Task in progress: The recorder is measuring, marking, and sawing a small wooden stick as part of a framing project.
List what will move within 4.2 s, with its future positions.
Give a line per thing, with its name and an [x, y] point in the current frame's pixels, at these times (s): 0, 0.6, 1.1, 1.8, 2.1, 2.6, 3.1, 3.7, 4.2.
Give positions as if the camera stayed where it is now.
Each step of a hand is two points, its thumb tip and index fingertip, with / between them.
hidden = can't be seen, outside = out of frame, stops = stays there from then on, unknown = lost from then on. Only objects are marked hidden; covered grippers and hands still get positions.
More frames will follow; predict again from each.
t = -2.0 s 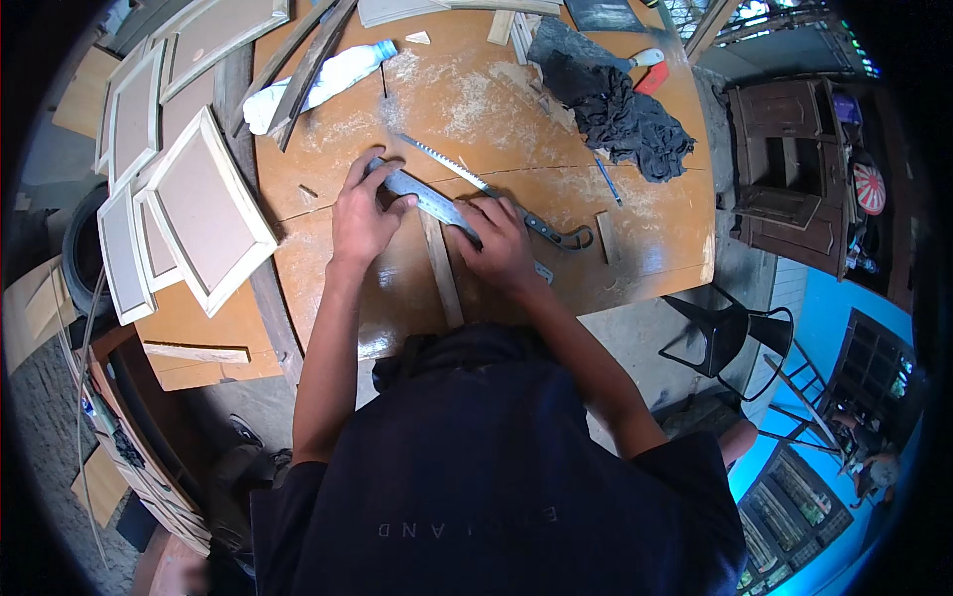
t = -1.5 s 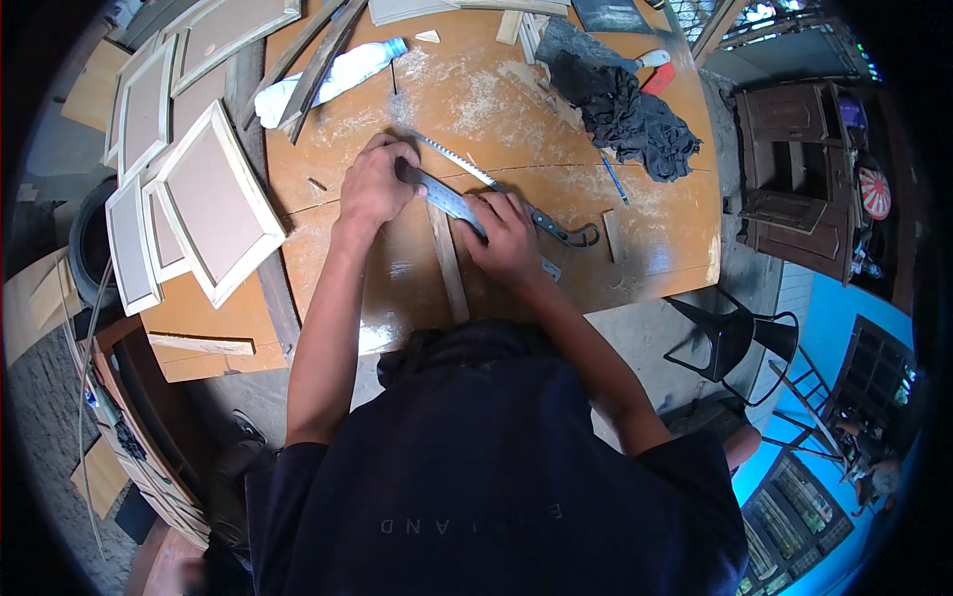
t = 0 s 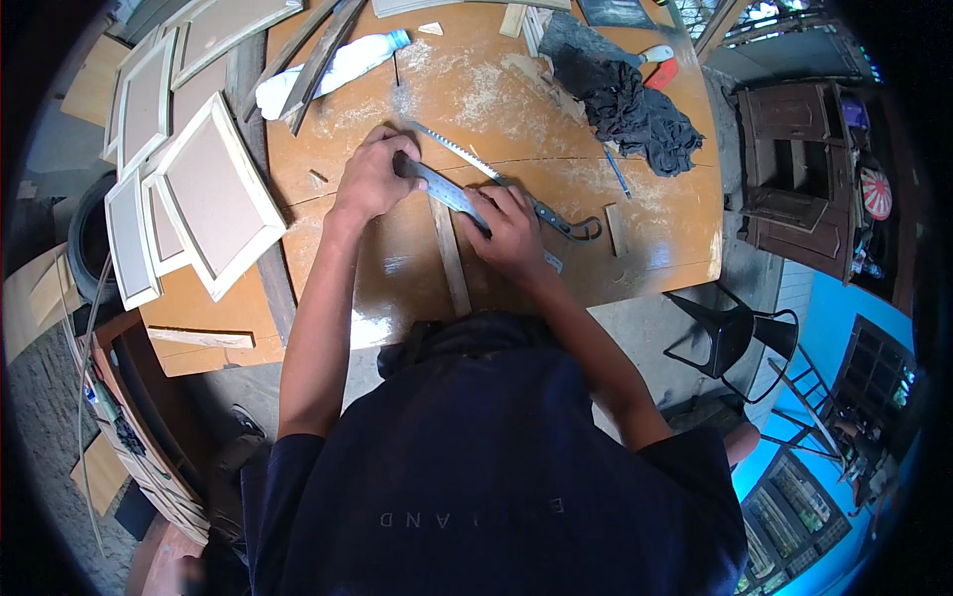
steel ruler: [460, 201] [463, 202] [463, 201] [464, 202] [453, 196] [449, 191] [448, 189] [447, 190] [478, 214]
right hand: [466, 216]/[469, 194] [466, 216]/[471, 192] [465, 218]/[470, 193] [467, 216]/[471, 193] [466, 220]/[455, 200] [459, 223]/[448, 206] [457, 223]/[451, 206] [457, 222]/[450, 206] [615, 175]/[624, 166]

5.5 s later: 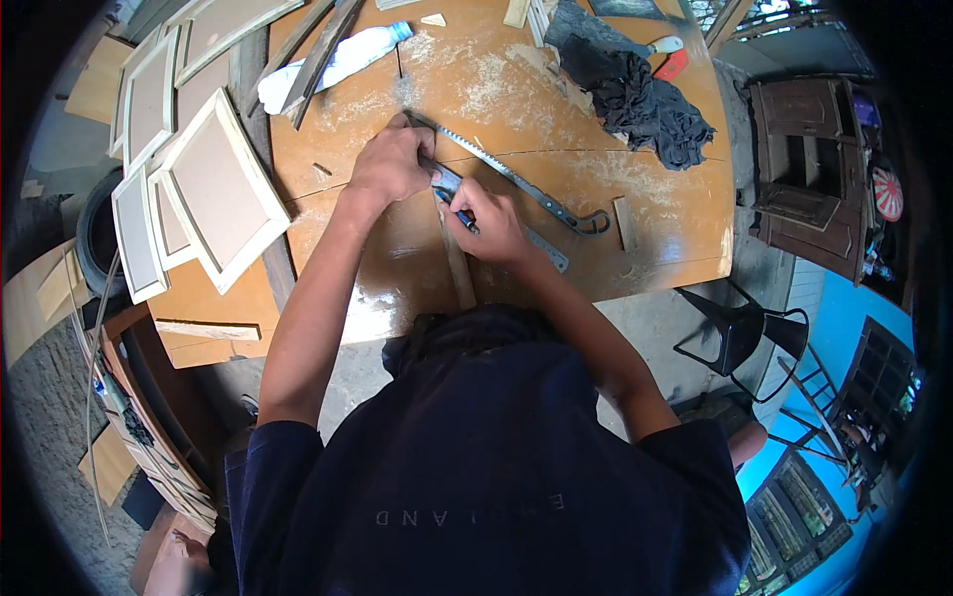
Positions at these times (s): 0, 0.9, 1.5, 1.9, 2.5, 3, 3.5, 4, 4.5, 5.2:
steel ruler: [454, 185] [475, 200] [502, 169] [570, 146] [579, 165] stops
narrow hand saw with dark handle: [508, 174] [508, 174] [508, 174] [508, 174] [520, 168] [506, 173] [494, 218] [461, 277] [456, 287] [438, 290]
blue pen: [460, 215] [501, 216] [536, 174] [594, 141] [569, 159] stops
small wooden stick: [457, 258] [457, 258] [457, 258] [453, 242] [446, 254] [444, 275] [420, 350] [423, 374] stops
left hand: [431, 177]/[421, 159] [431, 177]/[422, 159] [438, 194]/[419, 189] [460, 211]/[435, 196] [448, 222]/[435, 198] [452, 236]/[437, 209] [440, 282]/[439, 277] [430, 305]/[444, 321] [434, 304]/[449, 322] [434, 299]/[448, 326]
right hand: [445, 213]/[457, 203] [480, 222]/[493, 214] [509, 198]/[522, 182] [559, 160]/[574, 145] [534, 192]/[544, 174] [545, 204]/[551, 196] [516, 277]/[521, 273] [481, 329]/[484, 323] [473, 335]/[478, 333] [460, 339]/[467, 335]

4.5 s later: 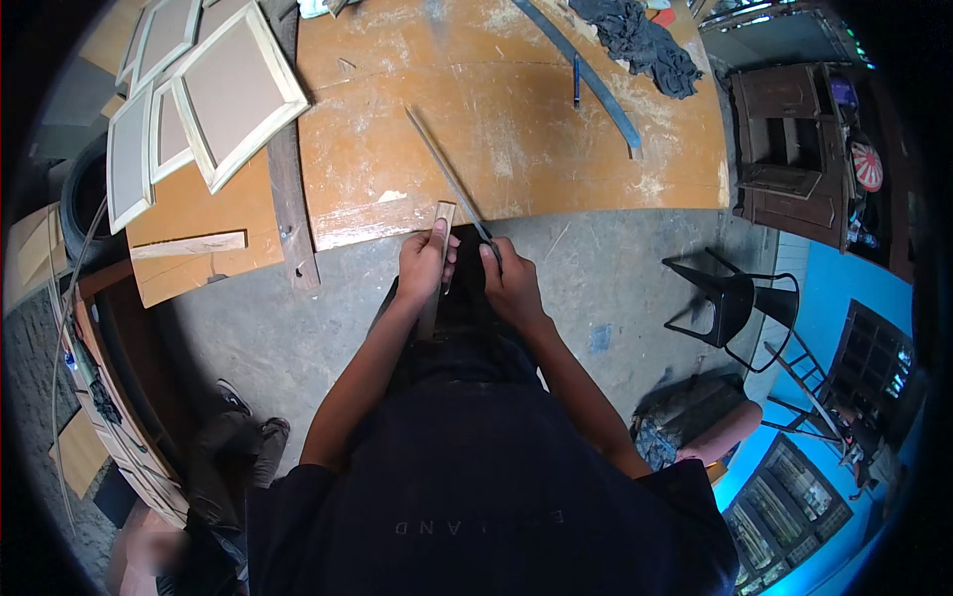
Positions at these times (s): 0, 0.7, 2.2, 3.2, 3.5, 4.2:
narrow hand saw with dark handle: [465, 201] [445, 207] [450, 214] [446, 208] [456, 223] [447, 209]
right hand: [484, 249]/[488, 249] [469, 256]/[476, 253] [471, 267]/[485, 269] [467, 263]/[483, 264] [478, 271]/[492, 273] [470, 264]/[484, 267]

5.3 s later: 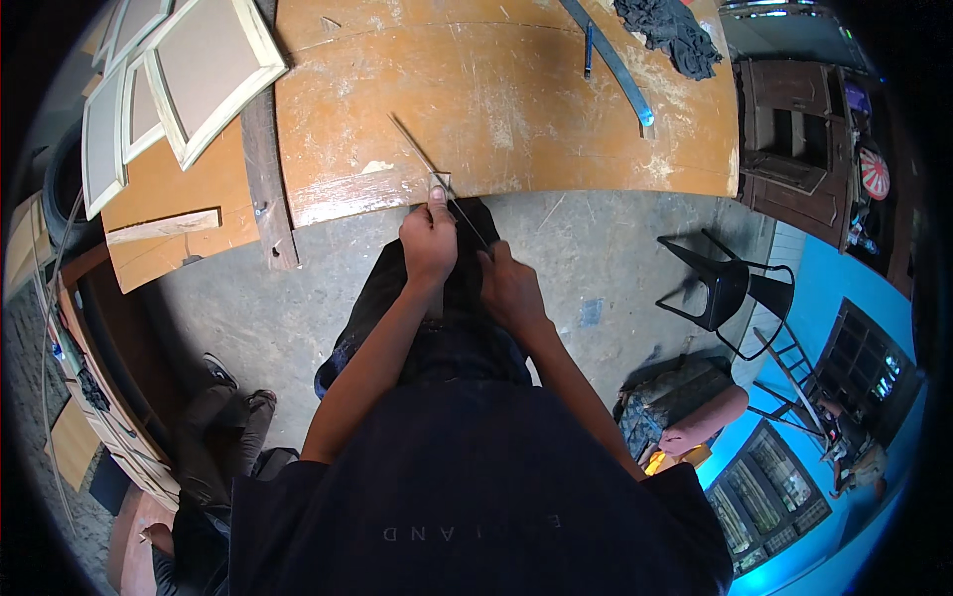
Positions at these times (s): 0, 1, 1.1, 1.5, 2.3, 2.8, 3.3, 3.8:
narrow hand saw with dark handle: [454, 201] [465, 213] [463, 207] [467, 223] [443, 183] [445, 183] [435, 159] [440, 159]
right hand: [478, 256]/[492, 257] [497, 254]/[499, 272] [491, 245]/[493, 264] [494, 264]/[497, 281] [477, 235]/[479, 251] [477, 238]/[479, 250] [464, 213]/[468, 228] [470, 220]/[475, 236]

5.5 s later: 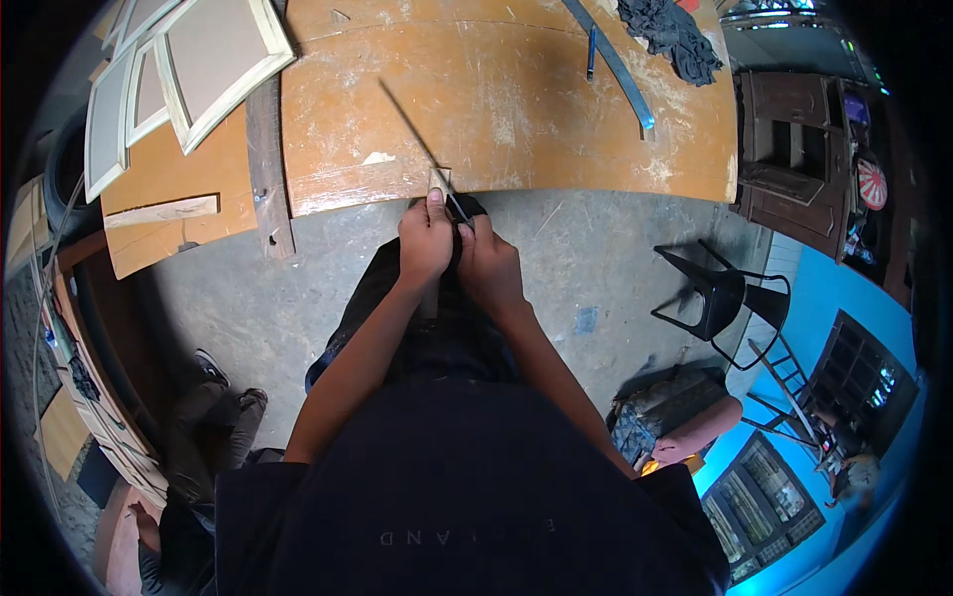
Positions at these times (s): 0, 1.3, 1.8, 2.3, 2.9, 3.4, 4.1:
narrow hand saw with dark handle: [433, 162] [478, 236] [476, 230] [483, 239] [463, 205] [477, 228] [436, 149]
right hand: [463, 227]/[470, 230] [495, 290]/[508, 294] [492, 285]/[502, 286] [494, 293]/[505, 293] [479, 261]/[491, 262] [492, 285]/[504, 285] [459, 225]/[473, 224]

